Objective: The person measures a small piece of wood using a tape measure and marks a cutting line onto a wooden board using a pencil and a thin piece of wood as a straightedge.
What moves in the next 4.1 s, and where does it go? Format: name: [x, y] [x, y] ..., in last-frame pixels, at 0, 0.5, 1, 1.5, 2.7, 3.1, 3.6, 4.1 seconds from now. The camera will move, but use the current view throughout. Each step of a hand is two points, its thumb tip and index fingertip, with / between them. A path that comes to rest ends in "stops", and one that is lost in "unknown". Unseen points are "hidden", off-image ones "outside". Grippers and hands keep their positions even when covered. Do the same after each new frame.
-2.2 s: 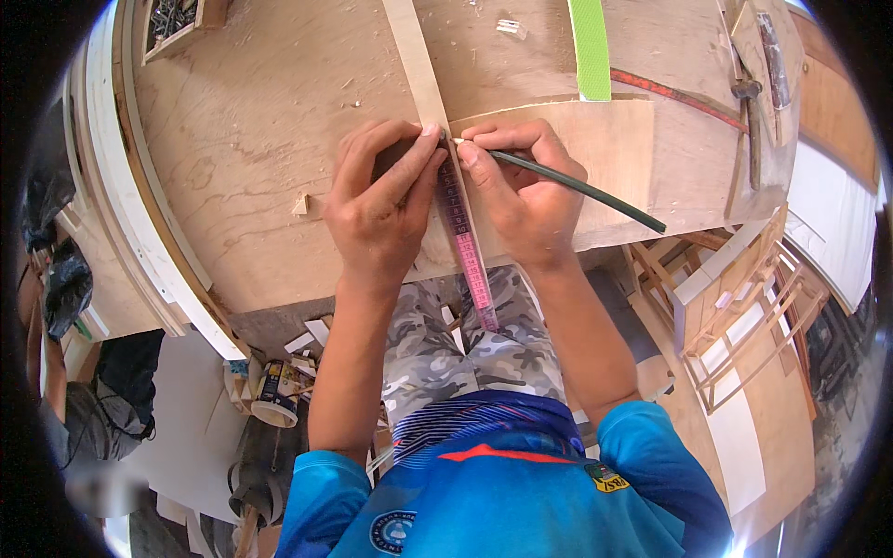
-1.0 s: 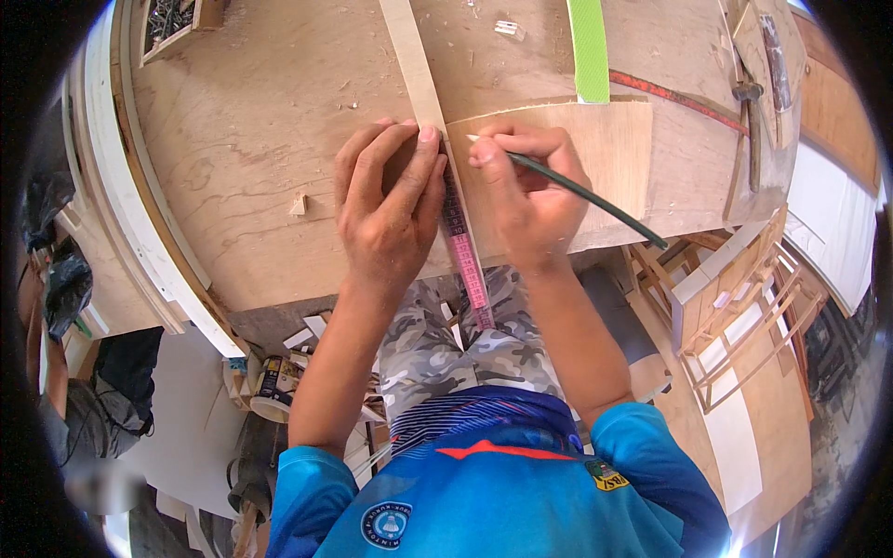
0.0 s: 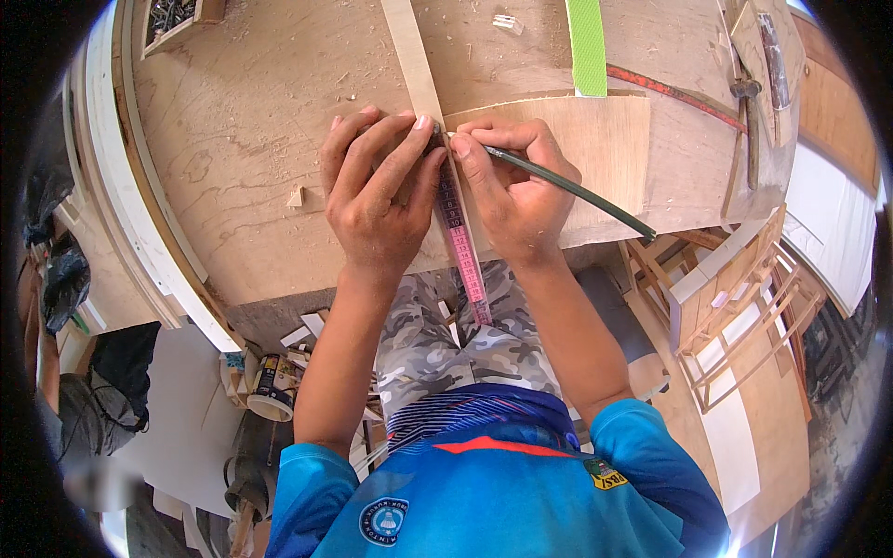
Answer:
dark green pencil: [555, 179] [558, 178] [556, 179] [553, 184] [468, 288] [467, 283] [491, 285] [557, 248]
pink ruler: [459, 232] [461, 233] [461, 233] [460, 232] [464, 213] [472, 215] [471, 212] [473, 226]
thin wooden strip: [431, 116] [434, 117] [437, 120] [435, 121] [463, 128] stops
left hand: [434, 155]/[431, 122] [438, 159]/[434, 127] [436, 157]/[437, 134] [433, 146]/[425, 130] [439, 138]/[440, 131] [458, 161]/[448, 132] [475, 200]/[447, 136] [472, 209]/[450, 134]
right hand: [461, 140]/[477, 136] [463, 137]/[479, 133] [461, 138]/[478, 135] [458, 138]/[473, 136] [458, 239]/[465, 229] [467, 239]/[472, 226] [480, 240]/[484, 237] [516, 191]/[515, 188]

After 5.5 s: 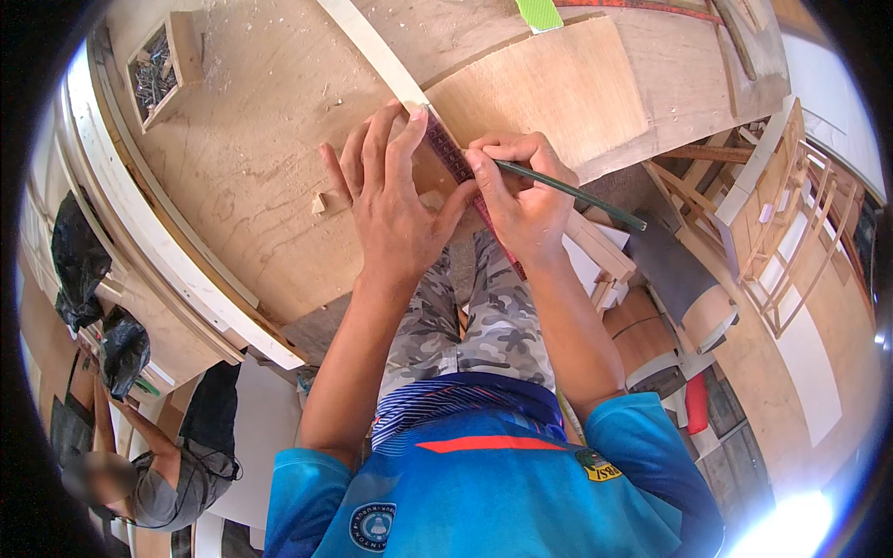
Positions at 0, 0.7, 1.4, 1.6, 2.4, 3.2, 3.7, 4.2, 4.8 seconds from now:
dark green pencil: [555, 184] [557, 186] [558, 189] [572, 184] [490, 165] [500, 173] [514, 170] [634, 147] [605, 94]
pink ruler: [473, 191] [471, 189] [473, 190] [482, 193] [448, 194] [344, 229] hidden hidden hidden
thin wooden strip: [423, 106] [423, 106] [423, 106] [423, 106] [434, 83] [436, 102] [438, 99] [448, 128] [447, 136]
left hand: [473, 182]/[423, 113] [468, 183]/[424, 112] [472, 183]/[425, 114] [476, 179]/[425, 109] [420, 152]/[412, 142] [309, 176]/[279, 153] [464, 175]/[432, 123] [452, 162]/[421, 116] [470, 156]/[430, 124]
right hand: [473, 153]/[491, 151] [472, 154]/[489, 156] [476, 156]/[492, 153] [493, 154]/[510, 152] [473, 209]/[506, 195] [487, 213]/[515, 204] [494, 212]/[522, 203] [606, 165]/[577, 170] [569, 106]/[526, 115]

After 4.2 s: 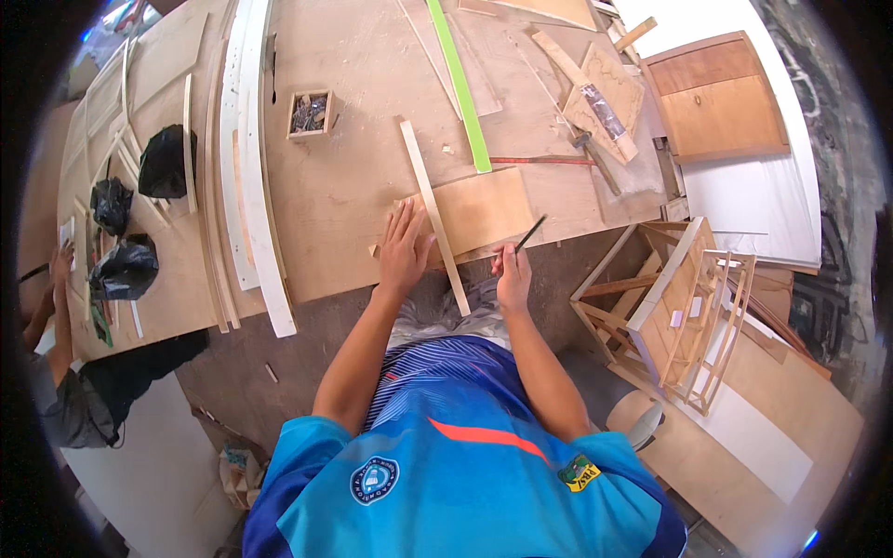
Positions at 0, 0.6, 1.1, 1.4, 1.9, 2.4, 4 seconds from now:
dark green pencil: [526, 237] [511, 209] [496, 220] [487, 213] stops
right hand: [509, 246]/[495, 252] [491, 213]/[471, 219] [463, 212]/[459, 208] [451, 212]/[455, 209] stops

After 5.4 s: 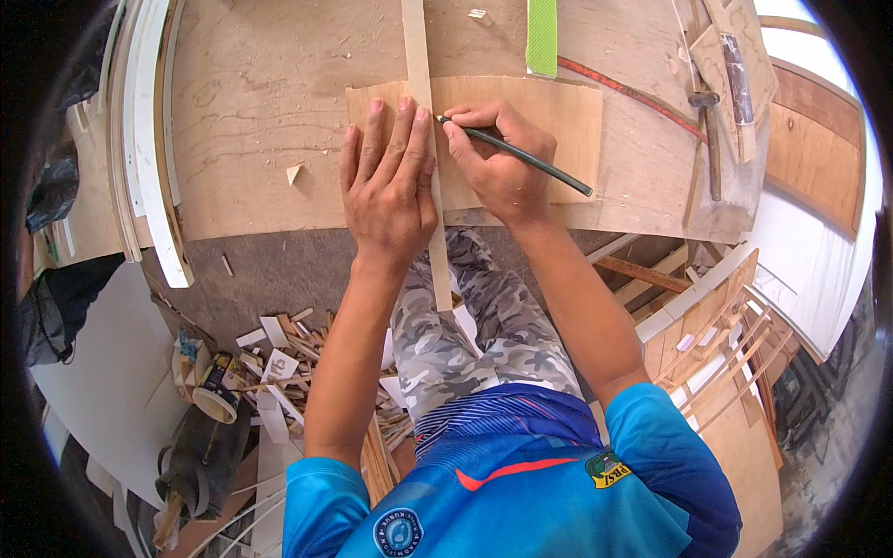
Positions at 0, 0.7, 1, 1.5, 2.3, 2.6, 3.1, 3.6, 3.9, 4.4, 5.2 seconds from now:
dark green pencil: hidden [514, 163] [517, 180] [520, 194] [550, 163] [548, 161] [540, 159] [539, 152] [540, 147] [540, 147] [527, 147]
thin wooden strip: [424, 117] [426, 117] [426, 118] [426, 118] [423, 116] [430, 134] [423, 172] [430, 174] stops
left hand: [420, 156]/[423, 107] [421, 154]/[425, 107] [422, 155]/[426, 108] [424, 154]/[425, 107] [421, 163]/[409, 118] [446, 171]/[413, 130] [466, 199]/[417, 178] [468, 202]/[415, 185] [435, 197]/[391, 167] [446, 192]/[399, 162] [445, 193]/[400, 160]

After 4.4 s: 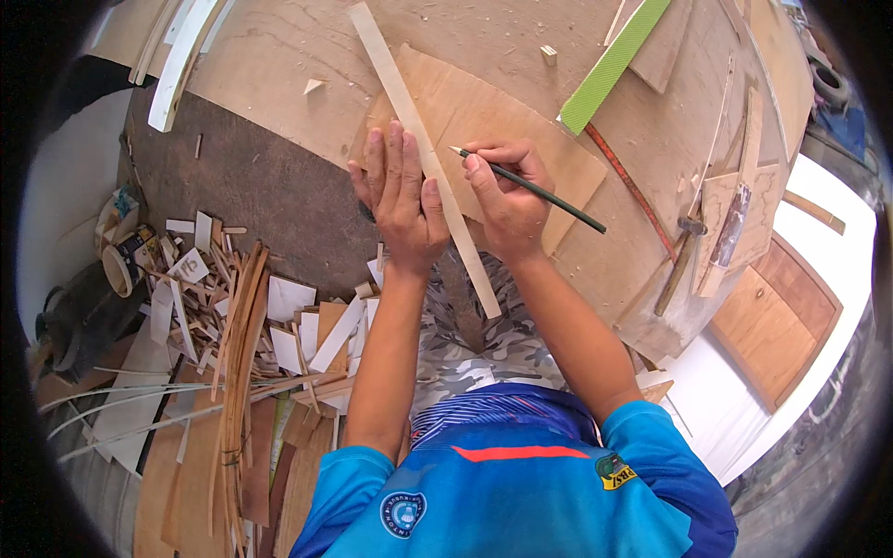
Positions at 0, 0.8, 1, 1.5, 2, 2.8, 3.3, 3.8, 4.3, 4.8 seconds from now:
dark green pencil: [530, 186] [519, 180] [517, 181] [513, 178] [514, 179] [510, 181] [513, 177] [513, 180] [524, 217] [527, 220]
right hand: [468, 161]/[481, 155] [455, 160]/[465, 151] [454, 161]/[464, 152] [453, 161]/[461, 152] [451, 161]/[460, 152] [451, 160]/[459, 151] [454, 158]/[462, 151] [454, 163]/[462, 154] [467, 195]/[476, 190] [471, 200]/[476, 194]

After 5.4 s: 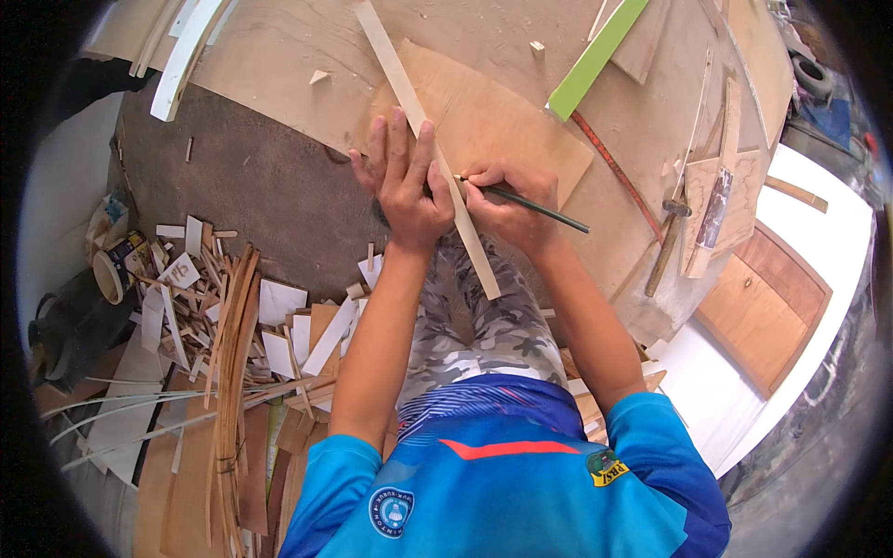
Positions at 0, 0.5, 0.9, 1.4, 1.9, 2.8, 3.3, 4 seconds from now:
dark green pencil: [523, 201] [540, 186] [543, 168] [530, 169] [525, 173] [524, 177] [524, 167] [555, 199]
thin wooden strip: [428, 142] [431, 159] [456, 196] [443, 179] hidden hidden [442, 182] [444, 183]
left hand: [429, 168]/[429, 122] [451, 186]/[416, 144] [474, 203]/[424, 180] [480, 203]/[433, 179] unknown
right hand: [468, 186]/[477, 180] [481, 175]/[490, 166] [480, 167]/[484, 160] [470, 179]/[475, 170] [465, 181]/[473, 173] [469, 180]/[473, 172] [469, 180]/[471, 170] [500, 203]/[503, 195]

